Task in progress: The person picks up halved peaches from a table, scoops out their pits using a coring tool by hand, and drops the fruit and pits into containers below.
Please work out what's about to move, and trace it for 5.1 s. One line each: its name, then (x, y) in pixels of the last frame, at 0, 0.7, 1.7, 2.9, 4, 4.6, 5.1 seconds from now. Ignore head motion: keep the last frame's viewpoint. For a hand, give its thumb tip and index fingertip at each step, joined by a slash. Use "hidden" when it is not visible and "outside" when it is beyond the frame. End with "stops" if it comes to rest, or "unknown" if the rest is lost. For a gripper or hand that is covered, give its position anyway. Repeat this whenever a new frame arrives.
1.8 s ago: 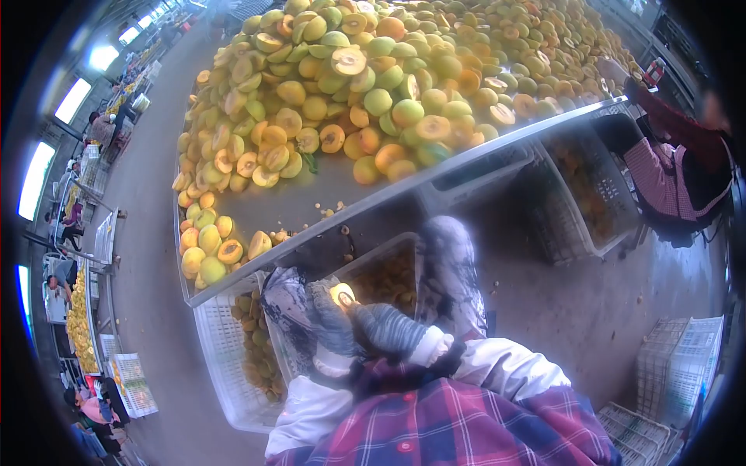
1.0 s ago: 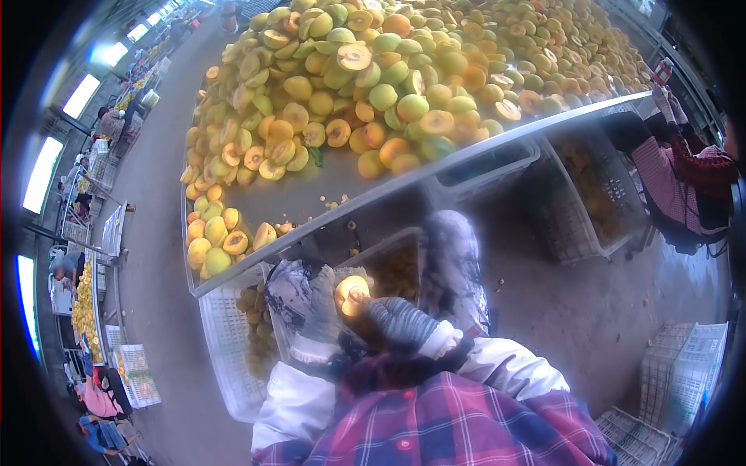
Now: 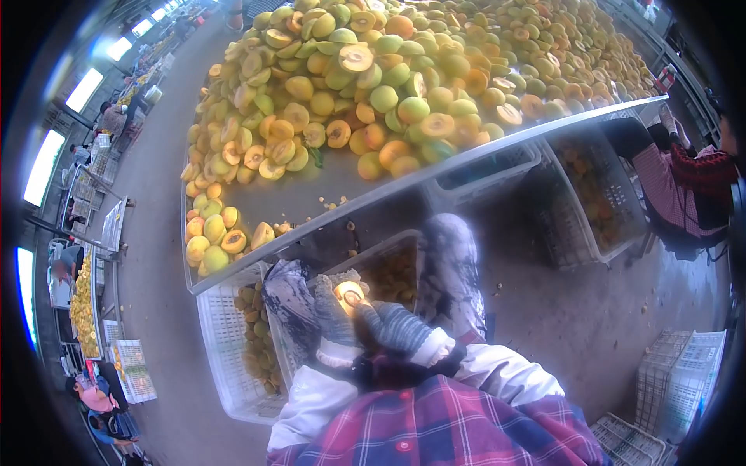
metal coring tool: (357, 303) (366, 322) (354, 314) (346, 327) (360, 293) (340, 327) (362, 314)
yellow peach half: (349, 295) (356, 313) (353, 304) (322, 330) hidden hidden hidden
yellow peach half: hidden hidden hidden hidden (284, 132) (302, 291) (327, 286)
left hand: (321, 277)/(345, 275) (360, 287)/(354, 278) (345, 267)/(358, 275) (311, 329)/(308, 307) (311, 140)/(295, 135) (269, 269)/(296, 257) (299, 278)/(319, 266)
right hand: (363, 316)/(358, 312) (365, 328)/(367, 327) (372, 317)/(350, 321) (342, 333)/(329, 319) (364, 313)/(359, 303) (352, 335)/(342, 316) (369, 337)/(353, 317)

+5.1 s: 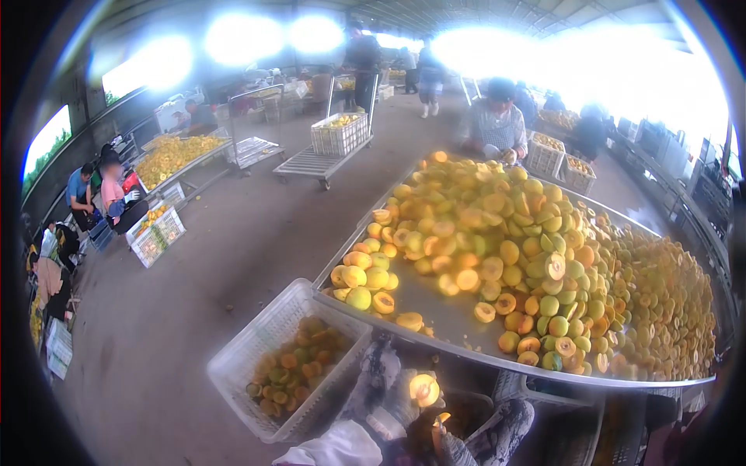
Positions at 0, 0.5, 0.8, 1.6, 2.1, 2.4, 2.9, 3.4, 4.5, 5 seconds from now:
metal coring tool: (439, 425) (440, 426) (433, 424) (426, 419) (451, 412) (443, 414) (445, 416) (439, 419) (431, 414) (448, 415)
yellow peach half: (424, 390) (421, 393) (409, 394) (426, 397) (443, 404) (445, 406) (446, 410) (449, 412) (463, 407) (451, 407)
left hand: (412, 370)/(429, 374) (413, 374)/(430, 375) (405, 382)/(423, 378) (427, 384)/(436, 378) (456, 398)/(451, 392) (455, 401)/(450, 397) (450, 398)/(450, 397) (455, 406)/(455, 397) (467, 381)/(465, 384) (457, 393)/(449, 375)
right hand: (432, 442)/(429, 423) (424, 437)/(423, 418) (423, 442)/(422, 423) (424, 445)/(429, 418) (443, 429)/(441, 413) (429, 439)/(436, 416) (412, 447)/(440, 417) (428, 434)/(422, 426) (422, 425)/(421, 419) (451, 414)/(436, 430)

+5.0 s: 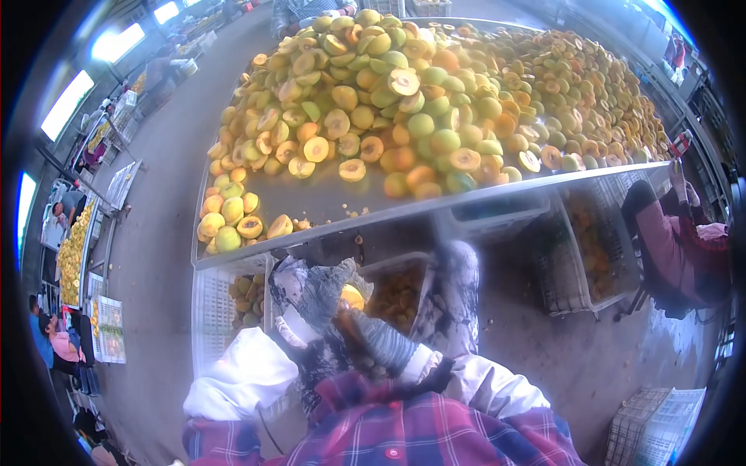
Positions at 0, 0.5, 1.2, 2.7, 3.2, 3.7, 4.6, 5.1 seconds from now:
metal coring tool: (344, 311) (344, 302) (352, 315) (348, 329) (363, 324) (363, 315) (351, 292) (354, 298)
yellow peach half: (351, 297) (349, 290) (352, 300) (319, 299) hidden hidden hidden hidden
yellow peach half: (302, 167) (302, 167) (302, 167) (302, 167) (302, 167) (320, 163) (339, 285) (349, 291)
left hand: (341, 280)/(331, 262) (341, 274)/(346, 266) (346, 268)/(360, 281) (280, 271)/(314, 271) (264, 182)/(250, 178) (322, 160)/(316, 149) (338, 272)/(340, 262) (349, 280)/(347, 271)
right hand: (346, 308)/(343, 335) (353, 309)/(336, 310) (347, 334)/(342, 326) (373, 333)/(355, 337) (372, 330)/(365, 332) (370, 316)/(363, 320) (355, 313)/(349, 295) (358, 321)/(352, 305)

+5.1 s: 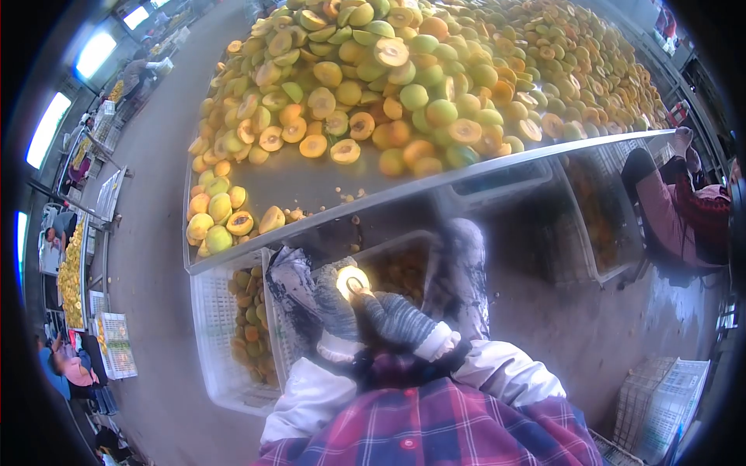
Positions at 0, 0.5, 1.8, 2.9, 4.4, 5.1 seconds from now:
metal coring tool: (358, 290) (364, 303) (369, 324) (367, 274) (367, 298) (386, 319)
yellow peach half: (352, 283) (364, 296) hidden hidden hidden hidden
yellow peach half: (345, 151) (345, 151) (345, 151) (342, 267) (376, 288) hidden
left hand: (352, 273)/(347, 262) (347, 262)/(371, 271) (211, 286)/(207, 285) (332, 243)/(340, 236) (363, 256)/(380, 269) (251, 297)/(241, 291)
right hand: (365, 315)/(356, 298) (375, 321)/(360, 308) (374, 320)/(366, 340) (372, 295)/(362, 279) (382, 305)/(368, 304) (385, 307)/(393, 337)

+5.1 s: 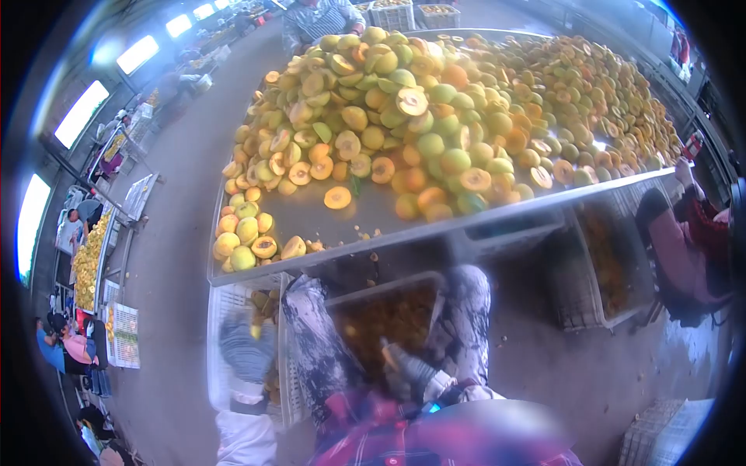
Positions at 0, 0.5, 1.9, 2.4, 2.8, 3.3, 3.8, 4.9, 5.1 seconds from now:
metal coring tool: (387, 349) (382, 327) (364, 319) (379, 329) (371, 335) (383, 329) (386, 324) (356, 290) (357, 297)
yellow peach half: (337, 198) (352, 194) (353, 310) (373, 318) (349, 312) hidden hidden hidden hidden
yellow peach half: (300, 174) (300, 174) (300, 174) (300, 174) (300, 174) (300, 174) (309, 160) (358, 282) (359, 287)
left hand: (267, 312)/(258, 306) (359, 198)/(350, 182) (345, 302)/(336, 293) (351, 290)/(366, 296) (318, 287)/(332, 282) (302, 178)/(289, 169) (312, 160)/(307, 149) (337, 274)/(336, 272) (339, 281)/(339, 277)
right hand: (388, 338)/(392, 367) (392, 318)/(383, 337) (365, 341)/(358, 321) (385, 347)/(371, 333) (387, 337)/(370, 337) (376, 329)/(368, 342) (388, 315)/(377, 326) (356, 304)/(352, 303) (361, 311)/(358, 309)

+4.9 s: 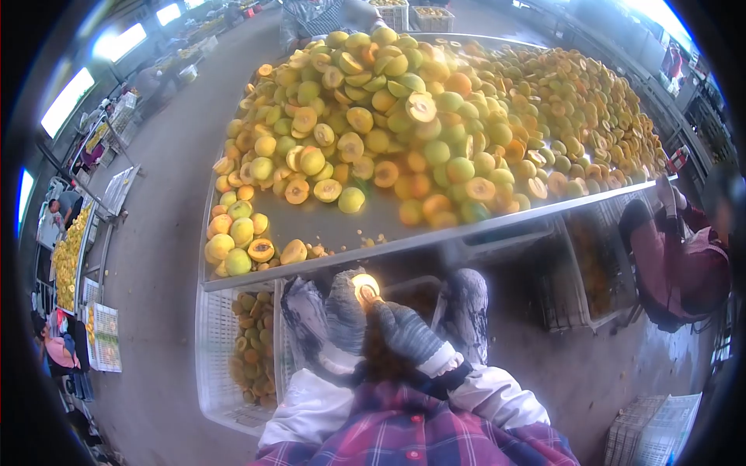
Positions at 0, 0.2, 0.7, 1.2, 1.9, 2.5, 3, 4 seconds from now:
metal coring tool: (371, 298) (371, 304) (374, 322) (377, 334) (387, 324) (396, 315) (369, 303) (378, 326)
yellow peach half: (365, 288) (367, 294) (374, 308) (382, 315) hidden hidden hidden hidden
yellow-green peach half: (351, 199) (351, 199) (351, 199) (351, 199) (351, 199) (345, 242) (359, 299) (385, 318)
left hand: (347, 281)/(345, 278) (350, 288)/(349, 284) (366, 290)/(376, 286) (361, 280)/(390, 291) (349, 204)/(335, 186) (335, 221)/(348, 220) (353, 280)/(363, 277) (368, 281)/(388, 296)
right hand: (373, 312)/(365, 311) (376, 319)/(371, 316) (395, 314)/(374, 322) (387, 330)/(373, 326) (394, 322)/(381, 331) (396, 320)/(389, 322) (368, 329)/(361, 315) (381, 343)/(370, 334)

